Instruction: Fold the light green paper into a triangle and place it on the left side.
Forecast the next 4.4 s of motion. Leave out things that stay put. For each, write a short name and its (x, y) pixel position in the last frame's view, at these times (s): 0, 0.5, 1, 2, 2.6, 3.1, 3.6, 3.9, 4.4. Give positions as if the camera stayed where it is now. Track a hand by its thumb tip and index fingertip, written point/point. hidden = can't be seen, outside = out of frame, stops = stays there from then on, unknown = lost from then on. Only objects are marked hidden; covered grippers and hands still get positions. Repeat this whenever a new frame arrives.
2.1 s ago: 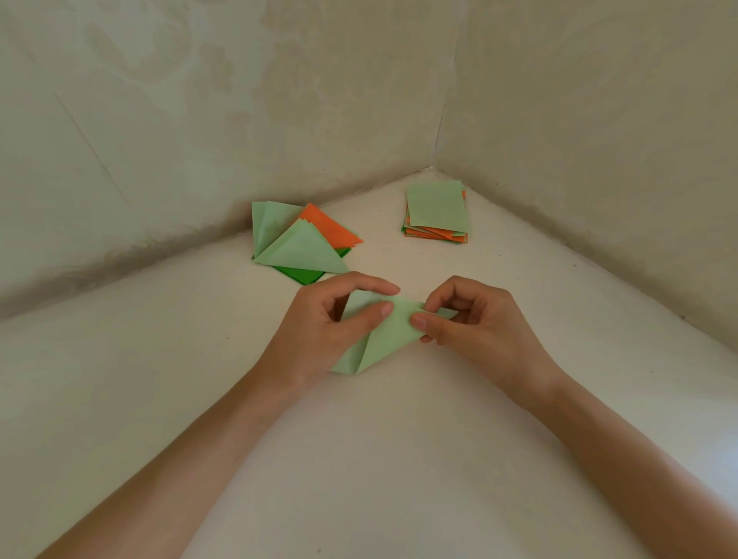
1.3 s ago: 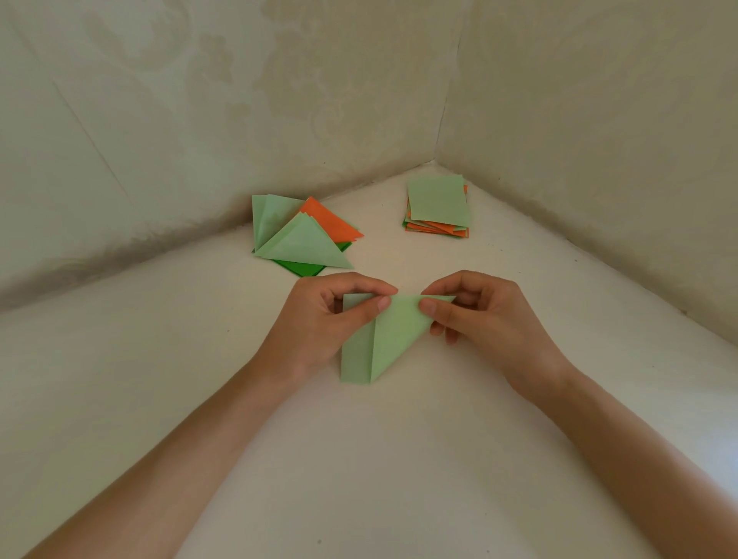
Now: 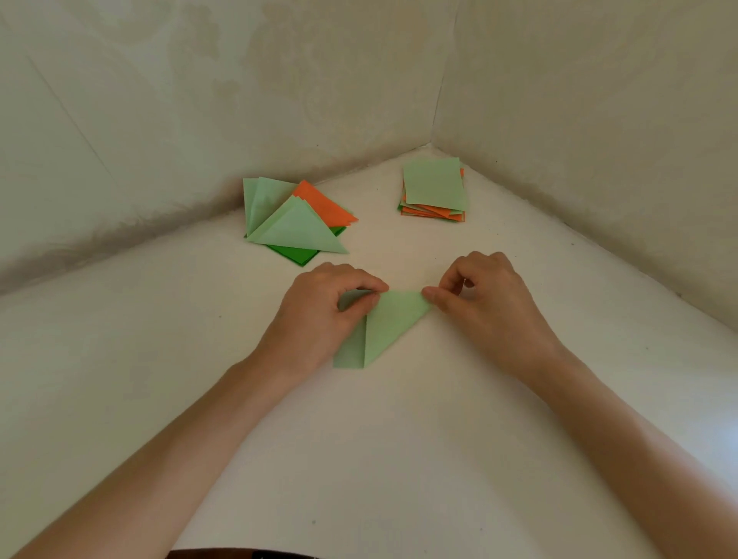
light green paper: (378, 323) (386, 340) (388, 313) (384, 327) (383, 320) (378, 302) (377, 300) (380, 304) (379, 308)
left hand: (375, 294)/(389, 286) (410, 333)/(421, 313) (372, 368)/(380, 345) (390, 345)/(393, 320) (379, 369)/(387, 337) (383, 329)/(374, 335) (382, 357)/(378, 353) (384, 348)/(372, 351) (379, 345)/(367, 348)
right hand: (424, 288)/(441, 299) (418, 293)/(436, 298) (418, 289)/(438, 296) (443, 306)/(405, 312) (450, 305)/(402, 292) (391, 362)/(388, 338) (394, 353)/(392, 352) (388, 347)/(396, 347) (409, 351)/(394, 347)

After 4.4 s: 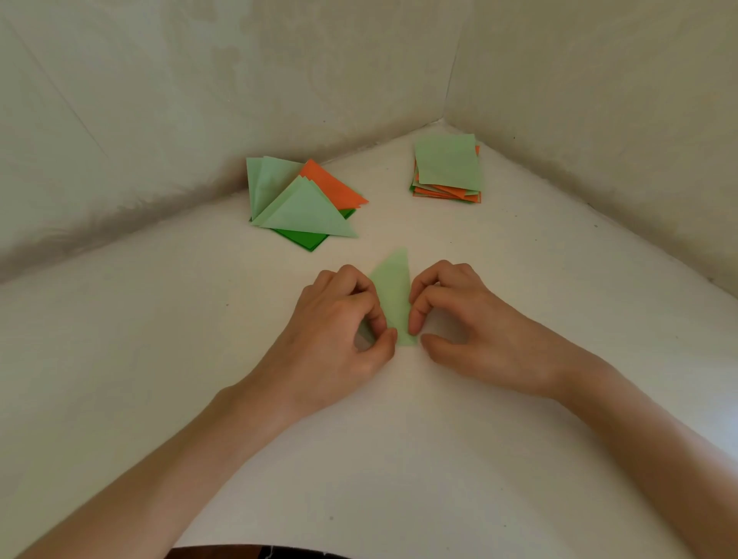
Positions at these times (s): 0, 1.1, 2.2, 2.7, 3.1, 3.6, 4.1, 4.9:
light green paper: (393, 295) (390, 287) (383, 305) (381, 284) (377, 284) (396, 293) (392, 296) (381, 306)
left hand: (394, 334)/(381, 337) (385, 323)/(370, 330) (376, 327)/(385, 290) (377, 296)/(357, 297) (384, 297)/(353, 276) (367, 318)/(390, 306) (366, 331)/(383, 316) (339, 317)/(379, 266)
right hand: (426, 341)/(409, 336) (401, 329)/(409, 330) (400, 333)/(401, 309) (413, 309)/(418, 320) (413, 300)/(425, 306) (428, 293)/(411, 284) (441, 293)/(404, 283) (417, 309)/(419, 312)

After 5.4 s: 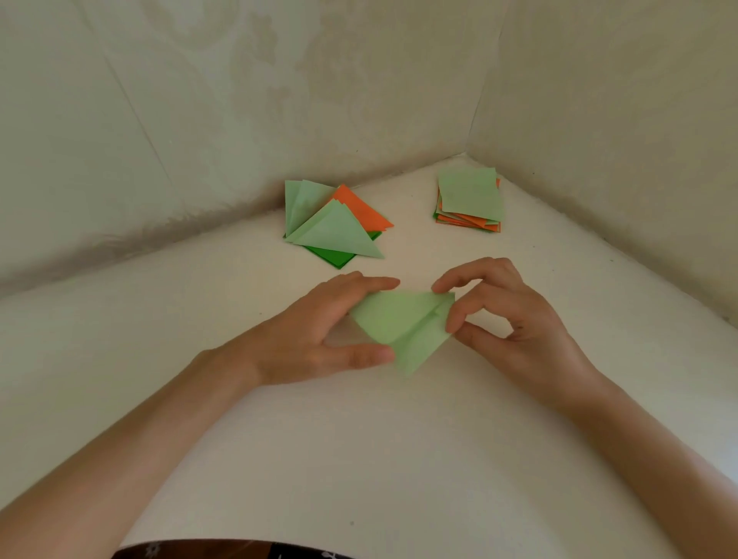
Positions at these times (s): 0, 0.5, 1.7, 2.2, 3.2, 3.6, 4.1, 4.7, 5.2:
light green paper: (404, 324) (399, 325) (382, 319) (387, 316) (393, 319) (389, 305) (398, 320) (407, 338) (409, 340)
left hand: (390, 351)/(404, 285) (385, 291)/(357, 325) (379, 283)/(372, 315) (380, 287)/(373, 316) (397, 299)/(391, 309) (403, 301)/(390, 299) (405, 307)/(405, 318) (393, 329)/(387, 313) (380, 372)/(391, 349)
right hand: (447, 318)/(445, 325) (443, 324)/(440, 326) (438, 331)/(421, 330) (433, 310)/(441, 300) (436, 307)/(416, 310) (418, 327)/(409, 342) (415, 331)/(418, 343) (440, 312)/(448, 320) (460, 328)/(417, 319)

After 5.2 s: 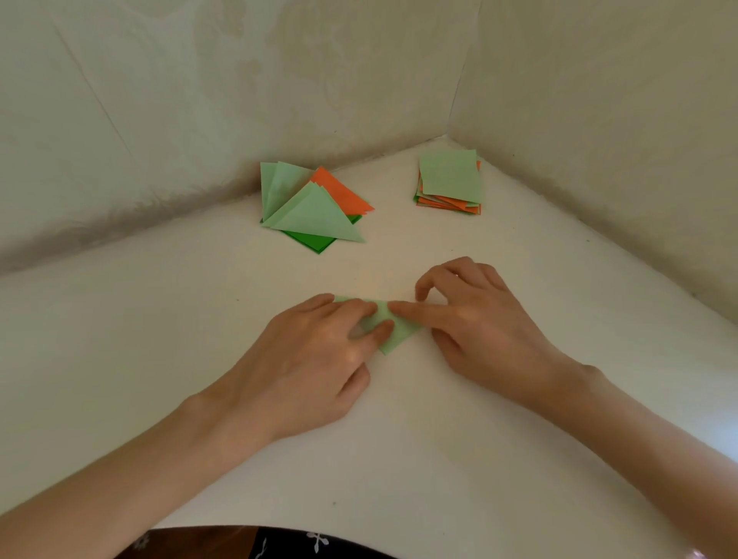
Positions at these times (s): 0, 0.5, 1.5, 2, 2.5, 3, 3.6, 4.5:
light green paper: (390, 323) (393, 326) (388, 312) (376, 228) (324, 231) (314, 209) (323, 200) (320, 201)
light green paper: (450, 175) (450, 175) (450, 175) (450, 175) (450, 175) (450, 175) (451, 163) (388, 263)
left hand: (361, 355)/(373, 333) (359, 352)/(372, 337) (392, 333)/(371, 256) (348, 241)/(354, 247) (312, 209)/(313, 216) (291, 241)/(303, 231) (295, 236)/(301, 227) (392, 299)/(381, 250)
right hand: (440, 309)/(399, 302) (448, 323)/(411, 307) (392, 331)/(399, 303) (358, 255)/(347, 249) (346, 232)/(345, 225) (347, 226)/(330, 219) (420, 198)/(423, 159) (412, 281)/(402, 282)

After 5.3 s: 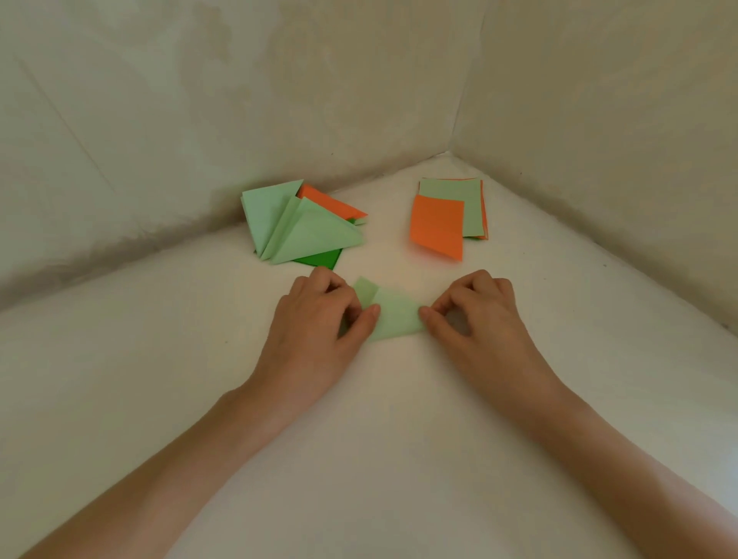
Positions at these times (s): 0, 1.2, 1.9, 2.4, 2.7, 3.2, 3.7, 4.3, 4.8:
light green paper: (387, 312) (383, 335) (386, 313) (385, 317) (385, 318) (379, 317) (378, 328) (355, 292) (356, 293)
left hand: (376, 303)/(355, 321) (394, 298)/(396, 270) (396, 289)/(398, 280) (394, 288)/(397, 279) (393, 286)/(396, 277) (385, 283)/(389, 270) (376, 294)/(379, 292) (415, 343)/(409, 346) (415, 350)/(404, 348)
right hand: (421, 310)/(430, 322) (424, 304)/(432, 306) (435, 299)/(449, 298) (443, 297)/(435, 285) (447, 298)/(434, 293) (441, 295)/(433, 297) (434, 309)/(438, 333) (427, 318)/(437, 330) (442, 319)/(429, 306)

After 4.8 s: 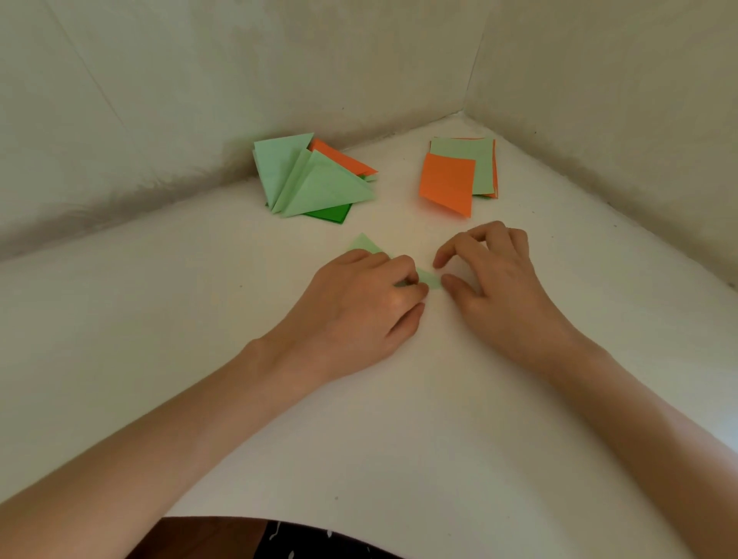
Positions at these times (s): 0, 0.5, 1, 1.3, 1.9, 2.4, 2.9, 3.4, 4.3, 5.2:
light green paper: (364, 244) (379, 262) (378, 271) (374, 267) (362, 267) (397, 278) (395, 288) (395, 295) (401, 290) (411, 289)
left hand: (421, 297)/(410, 299) (380, 313)/(386, 301) (349, 317)/(350, 298) (378, 335)/(377, 308) (369, 325)/(388, 280) (385, 296)/(378, 239) (377, 293)/(383, 266) (376, 295)/(380, 271) (374, 294)/(369, 282) (412, 286)/(395, 259)
right hand: (449, 273)/(436, 260) (477, 290)/(440, 289) (473, 293)/(440, 290) (466, 297)/(410, 273) (437, 297)/(396, 284) (436, 248)/(418, 266) (400, 250)/(403, 243) (412, 246)/(401, 245) (433, 262)/(403, 251) (415, 268)/(424, 249)

